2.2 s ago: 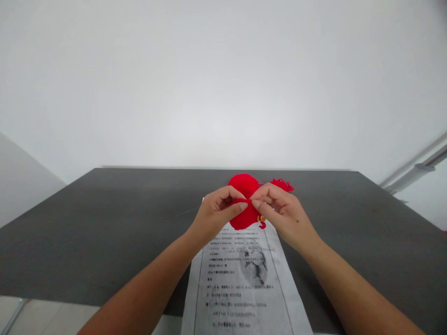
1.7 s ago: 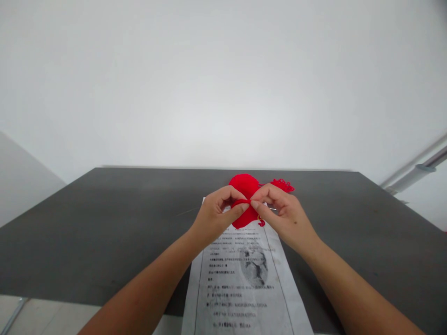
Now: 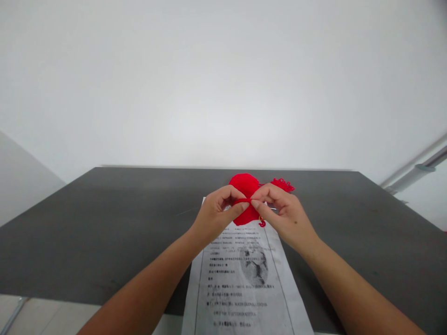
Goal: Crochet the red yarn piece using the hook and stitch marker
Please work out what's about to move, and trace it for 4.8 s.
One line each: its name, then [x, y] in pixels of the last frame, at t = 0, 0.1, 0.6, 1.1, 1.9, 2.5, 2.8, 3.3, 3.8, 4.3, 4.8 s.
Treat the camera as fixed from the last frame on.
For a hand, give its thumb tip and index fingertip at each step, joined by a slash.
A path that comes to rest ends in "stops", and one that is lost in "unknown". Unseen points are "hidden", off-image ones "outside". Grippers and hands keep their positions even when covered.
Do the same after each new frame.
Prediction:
red crochet piece with yellow stitch marker: [245, 212] [245, 212] [246, 211] [247, 212] [247, 211] [248, 211] [245, 209] [251, 170] [273, 169] [276, 169] [278, 174]
left hand: [250, 203]/[245, 207] [251, 203]/[246, 206] [248, 203]/[243, 207] [250, 203]/[243, 206] [250, 203]/[243, 204] [248, 203]/[244, 207] [245, 201]/[241, 204] [249, 140]/[246, 145] [287, 134]/[279, 142] [284, 134]/[277, 144] [286, 141]/[290, 152]
right hand: [253, 201]/[253, 208] [253, 201]/[253, 208] [252, 201]/[251, 206] [253, 200]/[252, 207] [254, 200]/[255, 208] [252, 201]/[253, 208] [248, 198]/[249, 205] [265, 139]/[258, 151] [304, 129]/[286, 153] [304, 129]/[287, 151] [302, 137]/[297, 156]

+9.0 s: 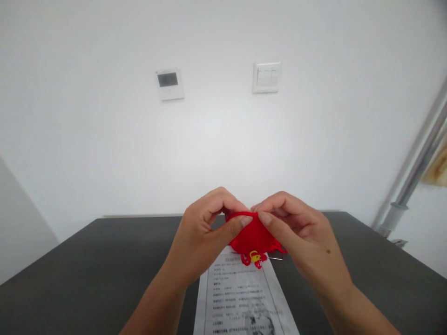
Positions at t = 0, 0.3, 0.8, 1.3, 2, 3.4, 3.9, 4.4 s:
right hand: [257, 213]/[256, 222] [255, 214]/[257, 222] [258, 210]/[255, 217] [257, 210]/[253, 220] [255, 210]/[254, 222] [257, 208]/[250, 214] [255, 209]/[249, 216] [255, 208]/[250, 218]

